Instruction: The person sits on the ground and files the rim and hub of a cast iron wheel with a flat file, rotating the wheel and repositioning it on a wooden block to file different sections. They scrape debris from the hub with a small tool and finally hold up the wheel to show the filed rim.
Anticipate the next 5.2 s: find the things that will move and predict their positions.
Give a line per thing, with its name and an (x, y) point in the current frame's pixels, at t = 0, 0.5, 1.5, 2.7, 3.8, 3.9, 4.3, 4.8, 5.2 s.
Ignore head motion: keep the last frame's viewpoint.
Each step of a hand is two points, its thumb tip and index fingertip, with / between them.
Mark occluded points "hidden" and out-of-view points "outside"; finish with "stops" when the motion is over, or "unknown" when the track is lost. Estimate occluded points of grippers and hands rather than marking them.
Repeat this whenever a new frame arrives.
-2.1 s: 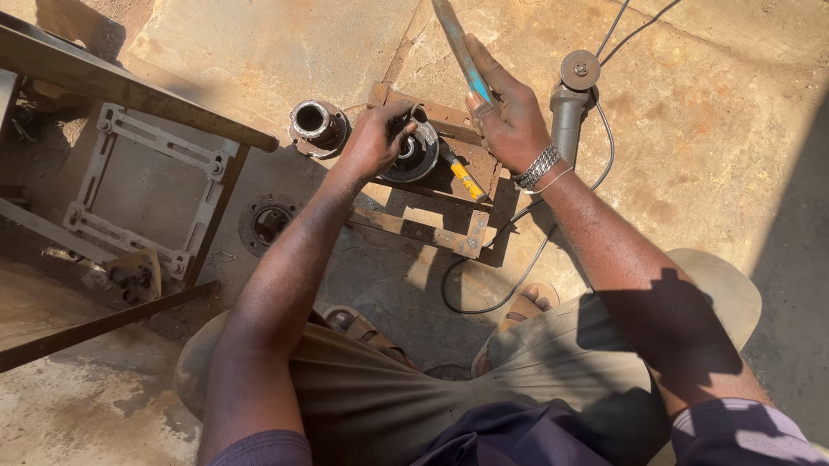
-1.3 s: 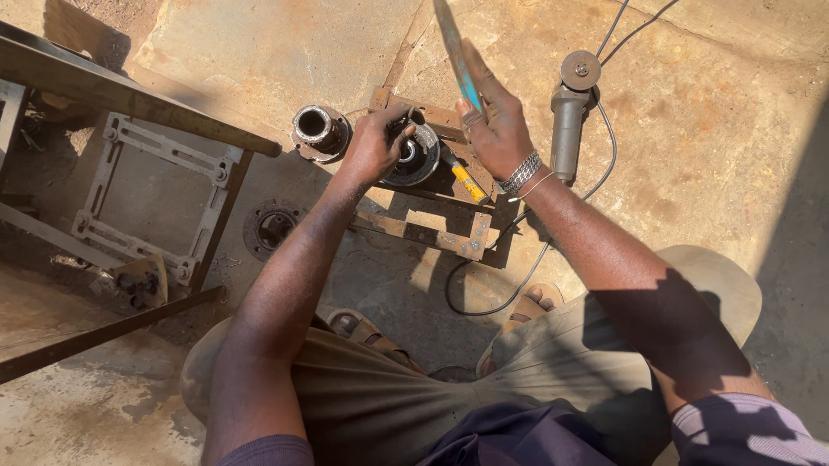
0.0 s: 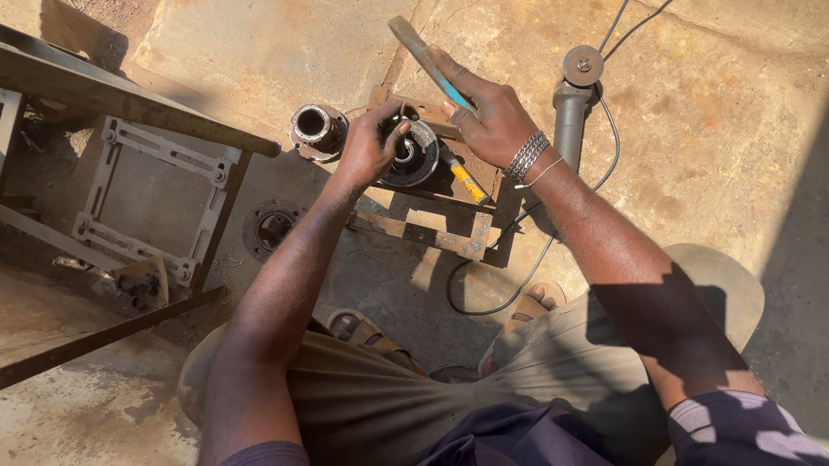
flat metal chisel with teal paint: (447, 85) (475, 57) (448, 112) (436, 110) (458, 62) (432, 129) (452, 75) (481, 54) (453, 88)
left hand: (410, 125)/(409, 109) (410, 126)/(408, 109) (412, 131)/(412, 121) (409, 132)/(410, 115) (409, 133)/(407, 122) (411, 137)/(412, 121) stops
right hand: (444, 108)/(433, 48) (460, 74)/(476, 13) (444, 127)/(424, 75) (435, 133)/(415, 78) (443, 96)/(444, 28) (433, 133)/(416, 76) (444, 102)/(441, 35) (445, 89)/(435, 28) (435, 94)/(418, 32)

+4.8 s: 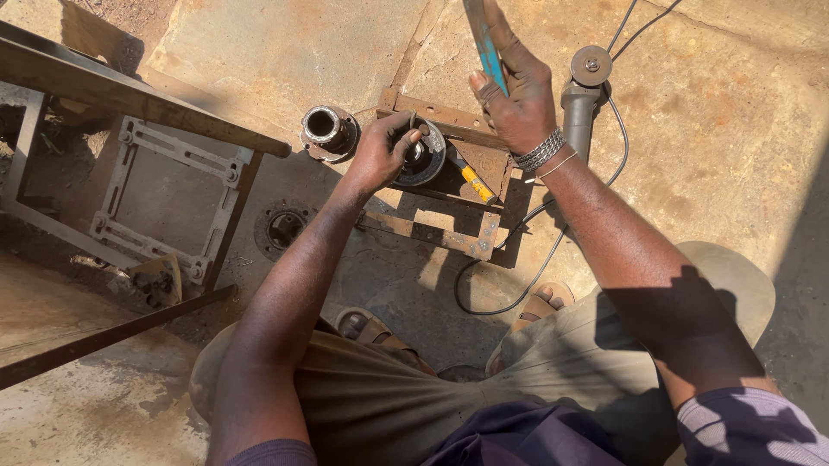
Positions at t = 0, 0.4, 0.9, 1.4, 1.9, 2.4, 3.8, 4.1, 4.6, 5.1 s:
flat metal chisel with teal paint: (490, 54) (461, 89) (448, 98) (484, 60) (434, 122) (458, 90) (453, 125) (462, 95) (452, 110) (475, 71)
right hand: (453, 89)/(444, 29) (444, 94)/(427, 33) (457, 120)/(423, 75) (442, 81)/(455, 11) (446, 131)/(426, 80) (457, 114)/(434, 60) (465, 140)/(440, 104) (456, 117)/(440, 68) (469, 133)/(448, 92) (458, 95)/(438, 47)

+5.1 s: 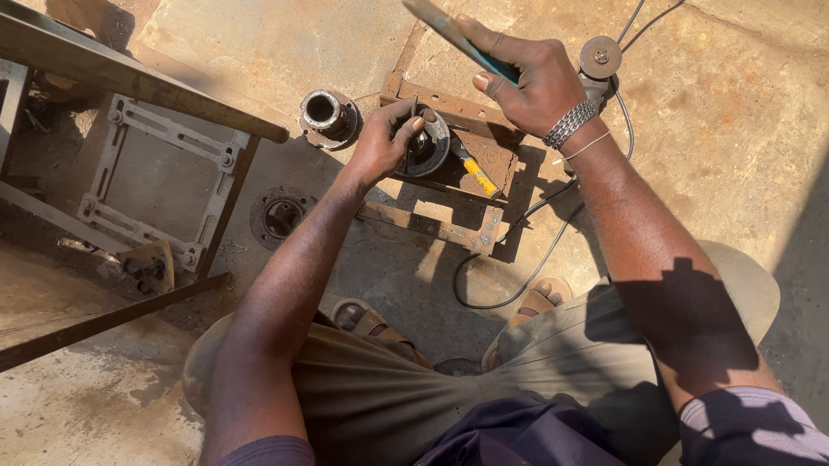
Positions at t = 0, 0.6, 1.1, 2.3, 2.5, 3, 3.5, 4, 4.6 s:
flat metal chisel with teal paint: (483, 58) (447, 99) (473, 63) (484, 50) (450, 98) (470, 58) (478, 60) (459, 101) (491, 60)
right hand: (464, 84)/(446, 32) (476, 115)/(446, 76) (465, 91)/(446, 38) (456, 79)/(452, 15) (468, 117)/(444, 76) (465, 90)/(447, 34) (463, 83)/(450, 21) (476, 120)/(455, 80) (470, 94)/(450, 44)

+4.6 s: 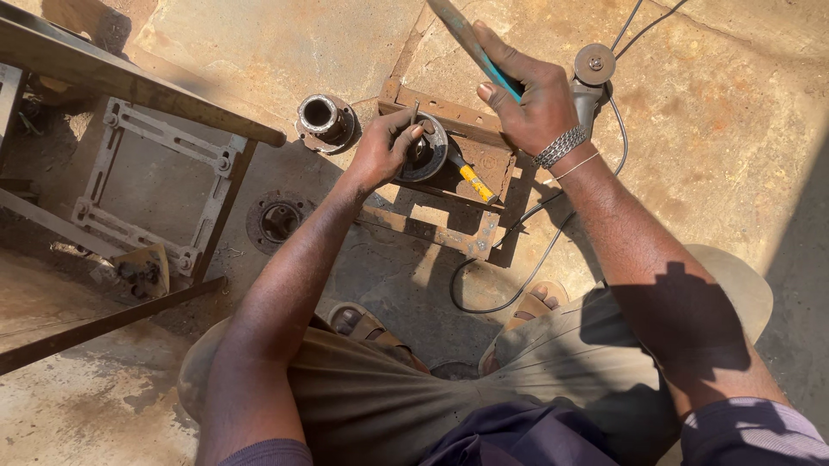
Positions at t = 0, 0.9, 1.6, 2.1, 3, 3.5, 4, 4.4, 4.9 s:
flat metal chisel with teal paint: (488, 66) (456, 115) (491, 67) (449, 113) (480, 74) (488, 68) (448, 121) (478, 74) (525, 47)
thin metal rod: (413, 118) (415, 120) (411, 117) (409, 118) (406, 115) (404, 114) (409, 118) (437, 89) (496, 57)
left hand: (419, 127)/(422, 127) (421, 128)/(421, 127) (419, 126)/(422, 120) (415, 127)/(418, 118) (412, 127)/(418, 118) (409, 124)/(414, 114) (416, 129)/(421, 112) (448, 75)/(450, 73) (387, 223)/(370, 218)
right hand: (467, 99)/(447, 50) (470, 134)/(450, 94) (464, 95)/(454, 39) (462, 130)/(437, 86) (465, 96)/(461, 41) (462, 86)/(472, 25) (459, 133)/(437, 91) (457, 94)/(468, 84) (489, 83)/(507, 66)

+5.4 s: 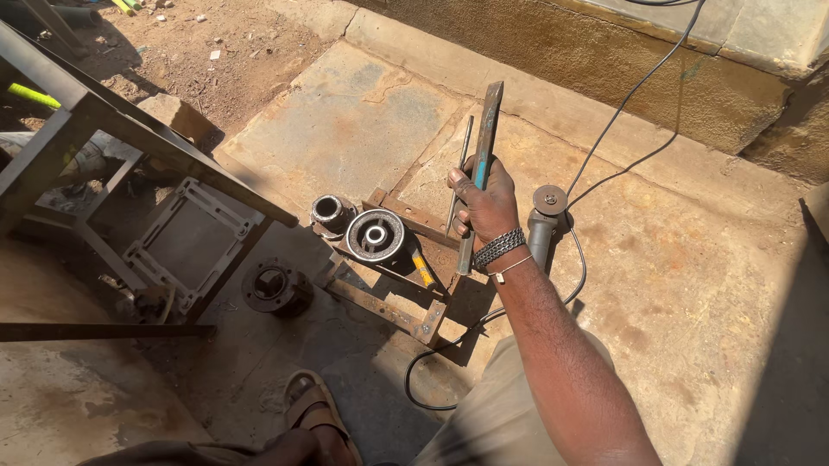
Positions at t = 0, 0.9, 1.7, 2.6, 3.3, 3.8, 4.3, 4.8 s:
flat metal chisel with teal paint: (481, 171) (595, 227) (553, 216) (540, 216) (534, 218) (524, 226) (512, 226) (508, 227)
thin metal rod: (460, 175) (570, 227) (532, 211) (519, 217) (512, 219) (503, 229) (492, 228) (489, 230)
round cast iron wheel with hub: (376, 237) (382, 235) (402, 240) (400, 240) (399, 239) (401, 236) (405, 238) (398, 247)
left hand: (351, 442)/(333, 438) (427, 257)/(376, 217) (431, 275)/(386, 202) (422, 274)/(374, 223) (425, 271)/(385, 206) (432, 272)/(384, 205) (406, 277)/(408, 196) (402, 271)/(350, 199)
right hand: (450, 172)/(464, 171) (568, 223)/(582, 219) (523, 220)/(539, 214) (507, 223)/(517, 202) (503, 225)/(518, 217) (495, 236)/(506, 225) (482, 233)/(495, 224) (480, 238)/(494, 226)

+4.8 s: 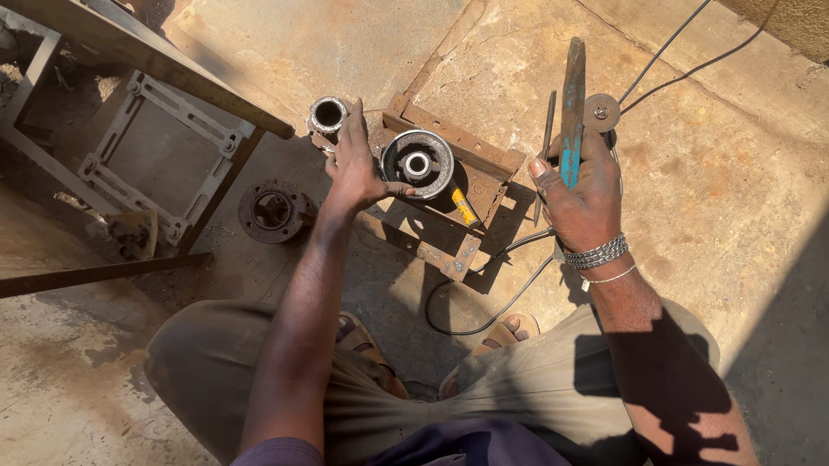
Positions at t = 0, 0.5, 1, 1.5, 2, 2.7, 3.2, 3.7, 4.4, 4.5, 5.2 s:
flat metal chisel with teal paint: (570, 155) (543, 153) (480, 158) (519, 193) (509, 148) (486, 149) (459, 161) (463, 148) (445, 162) (449, 157) (461, 143)
thin metal rod: (544, 158) (516, 160) (400, 115) hidden hidden hidden hidden hidden hidden hidden hidden
left hand: (417, 191)/(354, 101) (423, 166)/(429, 147) (408, 108)/(407, 102) (433, 113)/(443, 98) (424, 137)/(455, 114) (431, 138)/(443, 124) (422, 145)/(435, 136) (421, 143)/(430, 132) (421, 147)/(426, 138) (420, 148)/(426, 139) (417, 149)/(436, 129)
right hand: (533, 167)/(552, 153) (501, 168)/(525, 155) (450, 166)/(462, 158) (499, 192)/(509, 172) (498, 154)/(509, 114) (480, 157)/(499, 115) (450, 175)/(455, 127) (456, 160)/(469, 109) (440, 175)/(440, 129) (440, 170)/(446, 124) (448, 161)/(461, 111)

